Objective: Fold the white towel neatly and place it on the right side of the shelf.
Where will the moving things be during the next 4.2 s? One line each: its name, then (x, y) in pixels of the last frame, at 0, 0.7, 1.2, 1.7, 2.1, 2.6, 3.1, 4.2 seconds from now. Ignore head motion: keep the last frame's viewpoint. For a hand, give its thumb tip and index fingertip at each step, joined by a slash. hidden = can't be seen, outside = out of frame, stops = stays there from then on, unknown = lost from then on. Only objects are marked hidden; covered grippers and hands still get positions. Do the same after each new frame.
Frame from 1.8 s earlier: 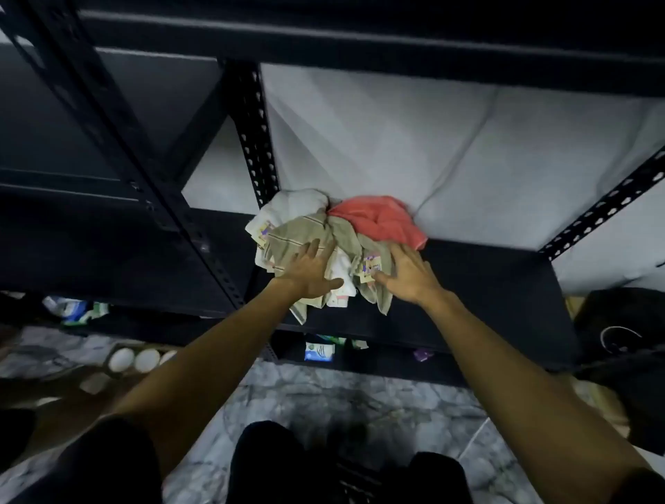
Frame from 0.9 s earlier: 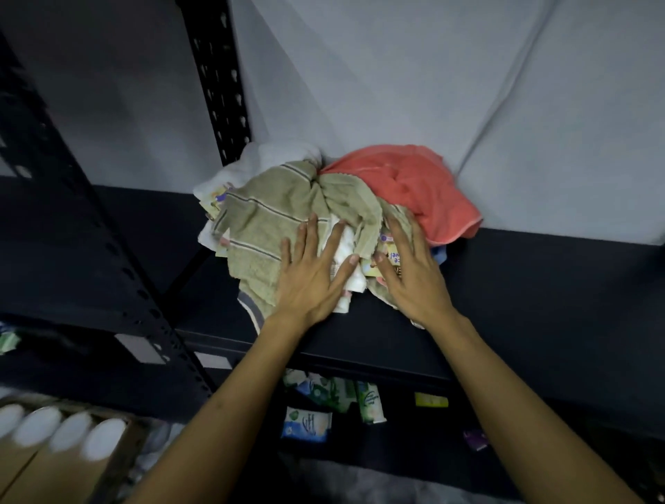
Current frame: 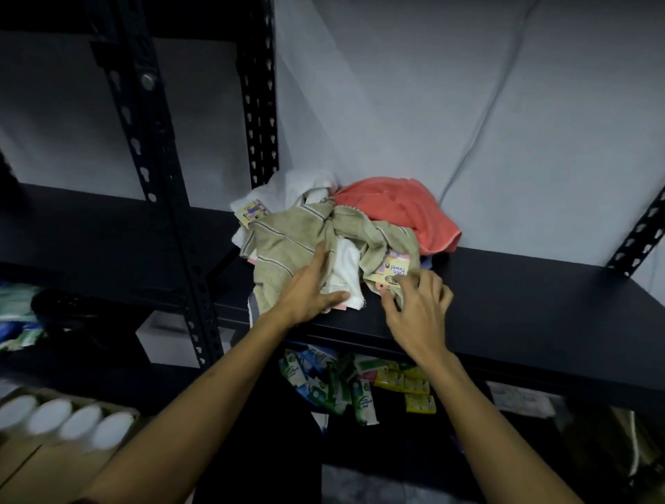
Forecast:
white face towel: (348, 270) (385, 271) (438, 311) (441, 315) (504, 317) (531, 316) (547, 319) (554, 320)
beige striped towel with checkered edge: (372, 235) (372, 235) (426, 264) (431, 254) (453, 246) (450, 261) stops
left hand: (349, 295)/(324, 242) (356, 270)/(343, 227) (401, 261)/(400, 235) (397, 241)/(395, 237) (455, 265)/(473, 254) (509, 292)/(509, 289) (492, 302)/(491, 303) (471, 261)/(477, 263)
right hand: (384, 288)/(393, 280) (440, 263)/(439, 264) (483, 269)/(483, 265) (486, 296)/(491, 294) (552, 290)/(559, 283) (561, 341)/(565, 314) (588, 364)/(596, 363) (603, 367)/(622, 373)

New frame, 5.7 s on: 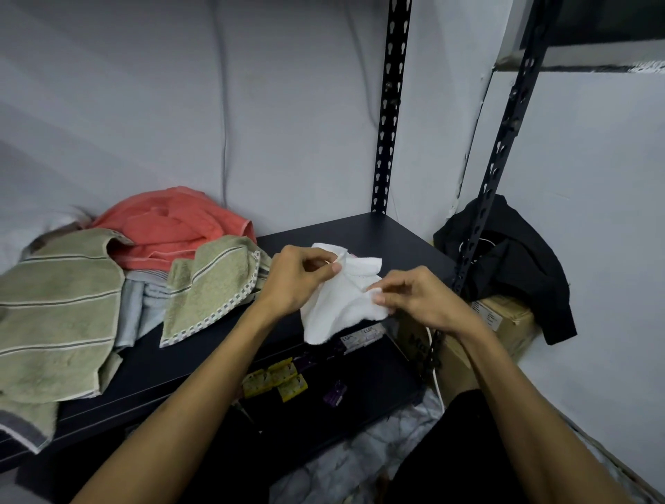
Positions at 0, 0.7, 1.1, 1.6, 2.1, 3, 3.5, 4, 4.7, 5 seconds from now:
white face towel: (341, 296) (333, 281) (323, 278) (324, 218) (328, 172) (327, 270) (325, 275) (327, 259) (330, 271) (330, 270)
left hand: (338, 265)/(336, 260) (336, 246)/(347, 241) (326, 241)/(335, 233) (281, 173)/(281, 182) (292, 79)/(287, 89) (294, 312)/(291, 304) (288, 287)/(291, 285) (292, 224)/(295, 226) (300, 242)/(303, 245) (301, 229)/(300, 227)
right hand: (372, 297)/(369, 293) (350, 246)/(349, 245) (329, 241)/(322, 227) (348, 158)/(346, 159) (367, 79)/(368, 78) (363, 311)/(362, 308) (368, 304)/(366, 297) (355, 229)/(357, 230) (353, 243)/(355, 245) (360, 239)/(361, 237)

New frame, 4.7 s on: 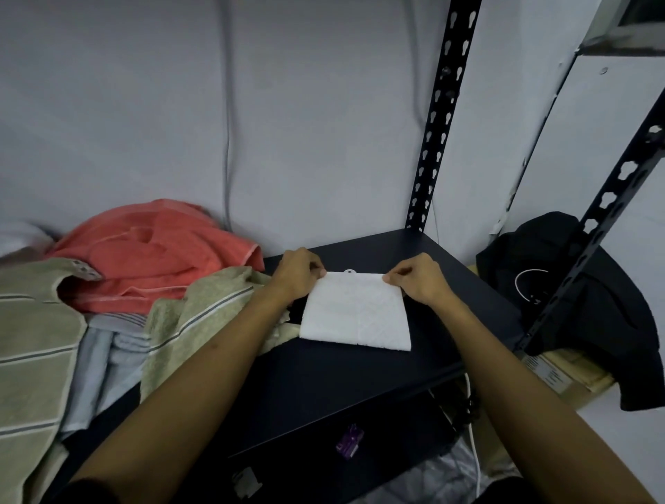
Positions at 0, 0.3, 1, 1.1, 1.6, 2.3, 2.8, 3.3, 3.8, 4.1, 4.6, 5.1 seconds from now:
white face towel: (355, 310) (355, 311) (359, 312) (354, 313) (364, 317) (387, 360) (380, 351) (378, 323) (379, 318) (377, 321) (381, 317) (407, 264)
left hand: (318, 270)/(322, 274) (321, 256)/(320, 252) (332, 297)/(325, 273) (340, 289)/(334, 268) (334, 294)/(329, 267) (353, 338)/(365, 334) (389, 295)/(379, 267) (352, 251)/(340, 254) (343, 299)/(331, 276) (368, 304)/(366, 281) (331, 273)/(324, 256) (342, 272)/(327, 253)
right hand: (386, 277)/(388, 279) (396, 273)/(396, 268) (394, 294)/(396, 274) (371, 287)/(376, 269) (375, 369)/(380, 319) (413, 367)/(408, 348) (420, 296)/(415, 283) (439, 297)/(430, 286) (417, 289)/(420, 278) (387, 305)/(388, 283) (346, 296)/(361, 276) (378, 265)/(378, 242)

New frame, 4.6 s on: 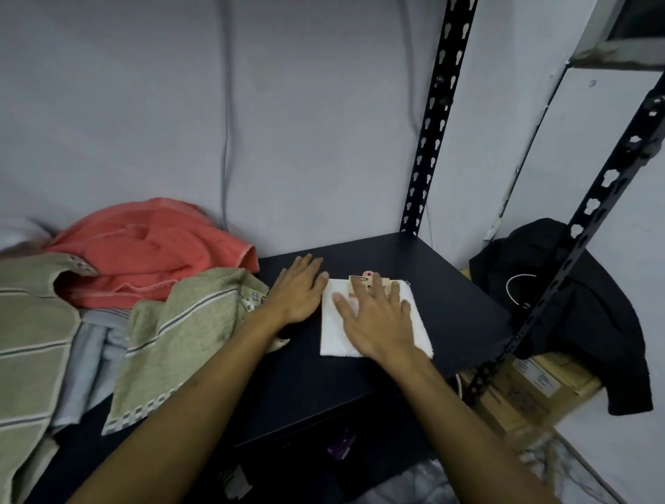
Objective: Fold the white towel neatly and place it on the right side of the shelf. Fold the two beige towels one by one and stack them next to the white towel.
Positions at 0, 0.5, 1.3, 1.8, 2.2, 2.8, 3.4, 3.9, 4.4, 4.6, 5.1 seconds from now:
white face towel: (372, 317) (401, 262) (411, 245) (402, 272) stops
beige striped towel with checkered edge: (185, 335) (185, 335) (185, 335) (185, 335) (211, 347) (330, 325) (335, 324) (349, 333) (341, 332) (346, 326) (326, 316)
left hand: (325, 274)/(318, 257) (336, 273)/(322, 255) (337, 273)/(323, 254) (243, 298)/(228, 255) (197, 317)/(205, 294) (330, 340)/(322, 309) (274, 319)/(277, 303) (301, 332)/(292, 343) (232, 263)/(232, 273) (226, 259)/(230, 265) (191, 246)/(184, 244)
right hand: (339, 296)/(354, 277) (372, 266)/(372, 244) (369, 251)/(372, 228) (291, 275)/(295, 254) (246, 347)/(250, 342) (377, 271)/(388, 268) (389, 319)/(389, 318) (361, 379)/(371, 369) (470, 309)/(467, 314) (460, 295)/(457, 298) (481, 343)/(470, 329)

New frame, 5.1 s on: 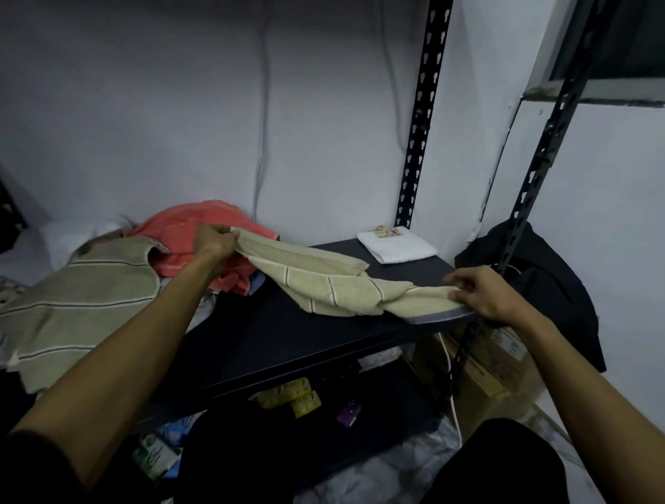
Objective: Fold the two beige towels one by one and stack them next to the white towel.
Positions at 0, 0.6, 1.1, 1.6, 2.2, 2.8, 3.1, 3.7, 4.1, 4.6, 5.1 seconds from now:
beige striped towel with checkered edge: (338, 284) (347, 300) (358, 303) (358, 298) (354, 289) (348, 285) (349, 255) (338, 236) (336, 224) (333, 237) (331, 279)
left hand: (237, 233)/(230, 234) (269, 221)/(267, 220) (375, 247)/(373, 247) (374, 253)/(372, 249) (357, 236)/(363, 231) (352, 228)/(347, 220) (303, 251)/(314, 234) (257, 207)/(259, 203) (248, 170)/(248, 178) (249, 196)/(243, 193) (303, 239)/(306, 234)
right hand: (452, 297)/(444, 288) (447, 266)/(439, 256) (396, 251)/(382, 242) (383, 248)/(382, 236) (365, 239)/(372, 236) (358, 227)/(354, 222) (381, 177)/(382, 178) (411, 172)/(412, 172) (419, 155)/(421, 158) (410, 176)/(411, 179) (347, 229)/(354, 230)

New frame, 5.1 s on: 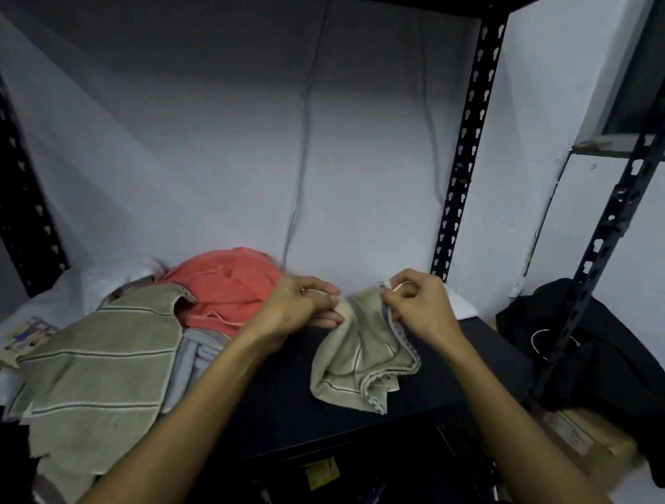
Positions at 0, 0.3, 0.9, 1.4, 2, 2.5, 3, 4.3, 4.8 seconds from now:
beige striped towel with checkered edge: (362, 351) (353, 366) (346, 367) (356, 385) (326, 368) (352, 314) (372, 229) (352, 371) (333, 374)
left hand: (333, 302)/(337, 297) (346, 347)/(354, 336) (330, 385)/(338, 364) (327, 403)/(332, 405) (283, 327)/(294, 310) (314, 226)/(318, 211) (334, 188)/(338, 186) (360, 415)/(348, 355) (278, 403)/(289, 341)
right hand: (381, 292)/(389, 295) (362, 354)/(365, 353) (353, 368)/(343, 370) (333, 347)/(310, 353) (362, 321)/(364, 323) (394, 233)/(408, 228) (416, 199)/(424, 197) (371, 373)/(385, 378) (407, 370)/(426, 374)

